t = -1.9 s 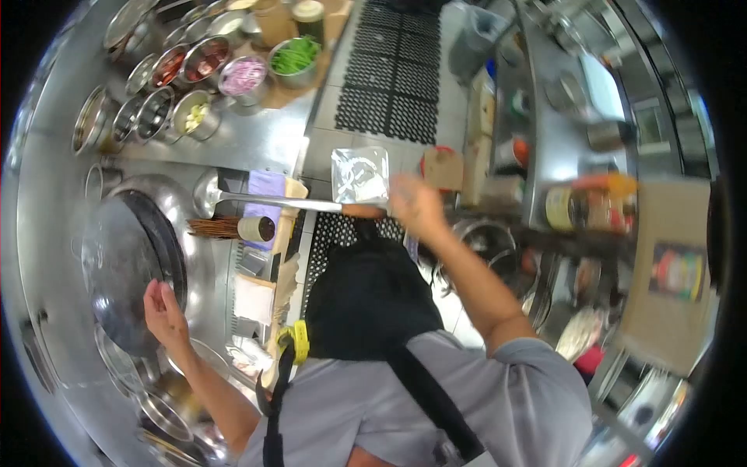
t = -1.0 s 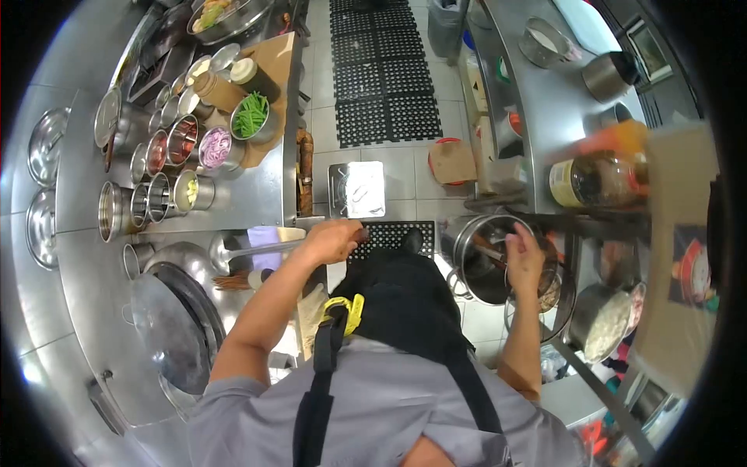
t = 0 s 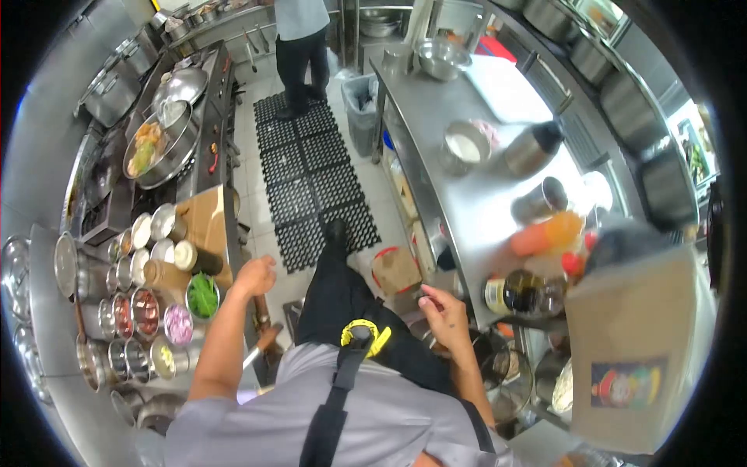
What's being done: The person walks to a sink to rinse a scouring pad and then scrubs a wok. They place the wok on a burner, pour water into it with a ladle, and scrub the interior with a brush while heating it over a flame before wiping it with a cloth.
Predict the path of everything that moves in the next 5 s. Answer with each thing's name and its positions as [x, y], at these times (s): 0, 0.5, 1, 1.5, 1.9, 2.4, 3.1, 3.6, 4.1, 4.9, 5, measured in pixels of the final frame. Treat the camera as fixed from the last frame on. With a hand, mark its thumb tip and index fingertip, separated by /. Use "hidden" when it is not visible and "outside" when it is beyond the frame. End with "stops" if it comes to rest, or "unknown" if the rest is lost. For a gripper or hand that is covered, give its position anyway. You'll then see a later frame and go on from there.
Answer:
left hand: [271, 272]/[272, 265] [288, 141]/[288, 139] [265, 96]/[265, 97] [283, 44]/[283, 45] [328, 16]/[332, 17] [342, 30]/[346, 32] [272, 55]/[271, 58] [293, 52]/[292, 56] outside outside outside
right hand: [423, 301]/[424, 288] [324, 113]/[328, 110] [357, 31]/[363, 30] outside outside outside outside outside outside [442, 5]/[446, 5] [442, 6]/[447, 6]

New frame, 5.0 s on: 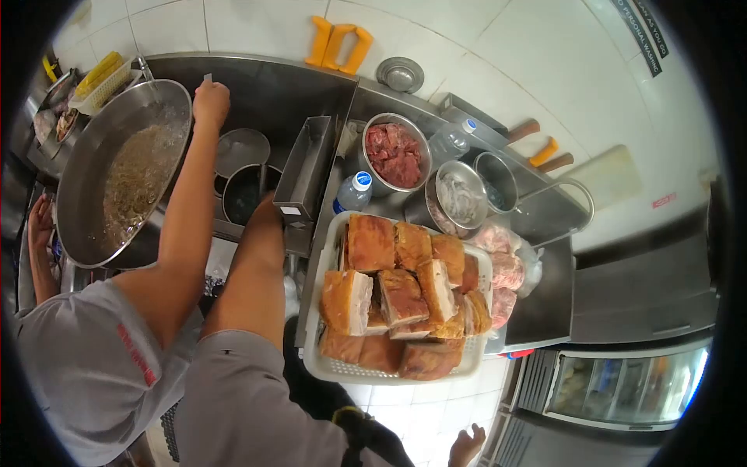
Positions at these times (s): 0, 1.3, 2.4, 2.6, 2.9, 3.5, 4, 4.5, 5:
dark green scouring pad: hidden [278, 208] [269, 215] [266, 216] [258, 190] [254, 185] [203, 304] [182, 395] outside
left hand: [214, 106]/[206, 111] [256, 209]/[258, 197] [273, 212]/[263, 199] [264, 215]/[263, 205] [253, 187]/[251, 180] [246, 178]/[246, 175] [247, 182]/[233, 178] [182, 399]/[178, 390] outside
right hand: [466, 435]/[476, 429] [444, 417]/[455, 411] [428, 409]/[431, 405] [433, 403]/[434, 399] [428, 401]/[430, 397] [428, 369]/[430, 366] [374, 374]/[370, 359] [246, 385]/[241, 371] [127, 415]/[128, 408]

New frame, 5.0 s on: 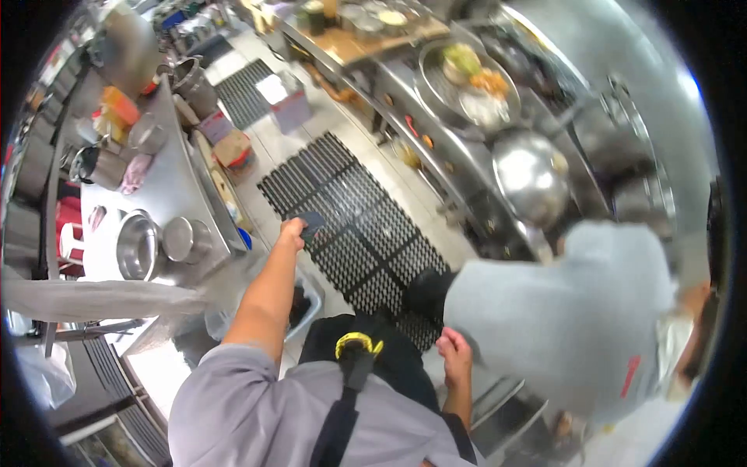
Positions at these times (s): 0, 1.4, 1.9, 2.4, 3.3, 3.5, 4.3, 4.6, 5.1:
dark green scouring pad: [309, 224] [213, 27] [205, 31] outside outside outside outside outside outside
left hand: [306, 221]/[306, 217] [211, 23]/[212, 26] [203, 28]/[204, 30] outside outside outside outside outside outside
right hand: [444, 338]/[444, 330] [268, 6]/[269, 6] outside outside outside outside outside outside outside

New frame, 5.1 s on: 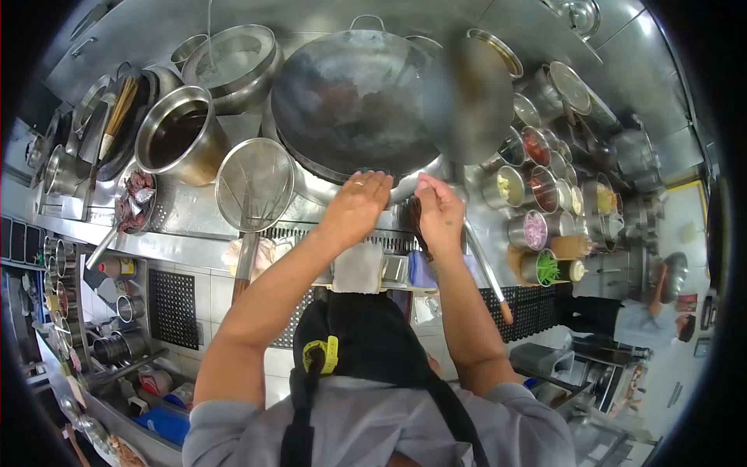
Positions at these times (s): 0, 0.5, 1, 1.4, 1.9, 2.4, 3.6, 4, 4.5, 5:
dark green scouring pad: [373, 174] [353, 172] [333, 192] [316, 183] [325, 189] [371, 218] [426, 177] [444, 172] [401, 182] [433, 185]
large black wok: [360, 103] [364, 109] [342, 119] [338, 118] [335, 121] [368, 116] [377, 127] [378, 125] [380, 120] [388, 126]
left hand: [372, 200]/[387, 179] [348, 204]/[356, 175] [326, 185]/[327, 173] [311, 186]/[300, 169] [321, 190]/[316, 177] [344, 222]/[338, 209] [390, 196]/[368, 199] [379, 189]/[357, 193] [414, 191]/[390, 190] [425, 185]/[415, 187]
right hand: [421, 184]/[420, 176] [418, 180]/[416, 171] [333, 188]/[332, 179] [344, 185]/[343, 167] [352, 190]/[358, 162] [381, 219]/[379, 214] [430, 178]/[430, 169] [444, 170]/[445, 159] [417, 175]/[409, 173] [441, 185]/[439, 178]

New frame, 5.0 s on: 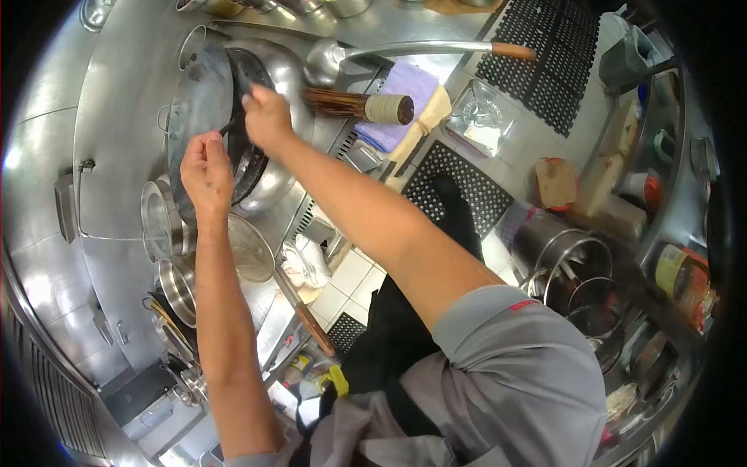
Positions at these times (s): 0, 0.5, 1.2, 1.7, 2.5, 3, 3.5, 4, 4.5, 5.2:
dark green scouring pad: [246, 105] [248, 134] [247, 142] [191, 116] [148, 184] [155, 174] [164, 199] [159, 123] [176, 81] [194, 55]
large black wok: [201, 131] [204, 127] [204, 135] [171, 162] [164, 171] [163, 170] [164, 167] [165, 173] [163, 173] [167, 179]
left hand: [215, 134]/[224, 139] [222, 119]/[228, 116] [224, 147]/[231, 145] [209, 218]/[200, 207] [211, 190]/[209, 198] [212, 185]/[210, 192] [213, 181]/[210, 187] [216, 182]/[213, 184] [207, 179]/[209, 186] [219, 184]/[215, 188]
right hand: [247, 96]/[243, 96] [250, 140]/[240, 130] [249, 143]/[244, 136] [183, 116]/[180, 112] [152, 184]/[147, 187] [163, 174]/[158, 179] [176, 195]/[166, 203] [175, 120]/[162, 129] [186, 80]/[183, 81] [211, 64]/[211, 61]

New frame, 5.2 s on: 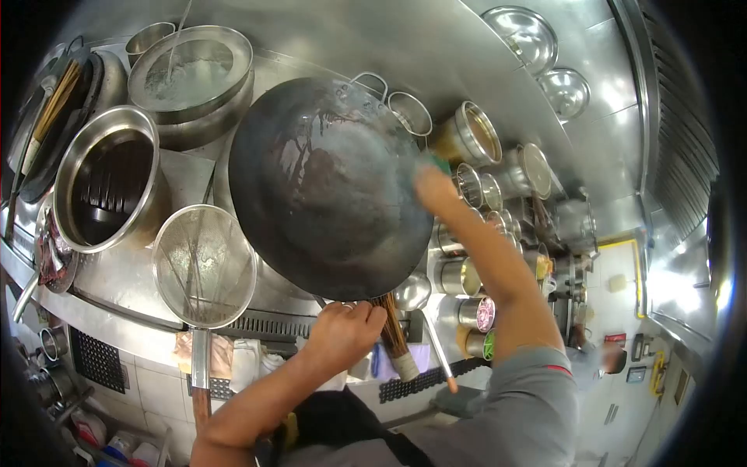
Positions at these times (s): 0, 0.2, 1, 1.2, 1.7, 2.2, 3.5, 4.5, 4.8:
dark green scouring pad: [433, 167] [419, 149] [375, 286] [400, 263] [311, 263] [258, 122] [200, 289] [239, 112] [234, 216]
large black wok: [330, 189] [332, 189] [331, 195] [327, 195] [318, 184] [319, 185] [324, 238] [317, 210] [317, 210]
left hand: [371, 326]/[369, 325] [371, 323]/[369, 324] [357, 319]/[355, 319] [363, 323]/[359, 323] [348, 321]/[338, 321] [348, 322]/[343, 319] [201, 297]/[197, 289] [240, 110]/[256, 116] [235, 222]/[237, 213]
right hand: [420, 188]/[421, 183] [413, 168]/[412, 166] [398, 302]/[370, 297] [420, 281]/[397, 274] [336, 269]/[309, 266] [272, 138]/[258, 123] [306, 322]/[309, 305] [345, 311]/[339, 300] [342, 312]/[335, 297]

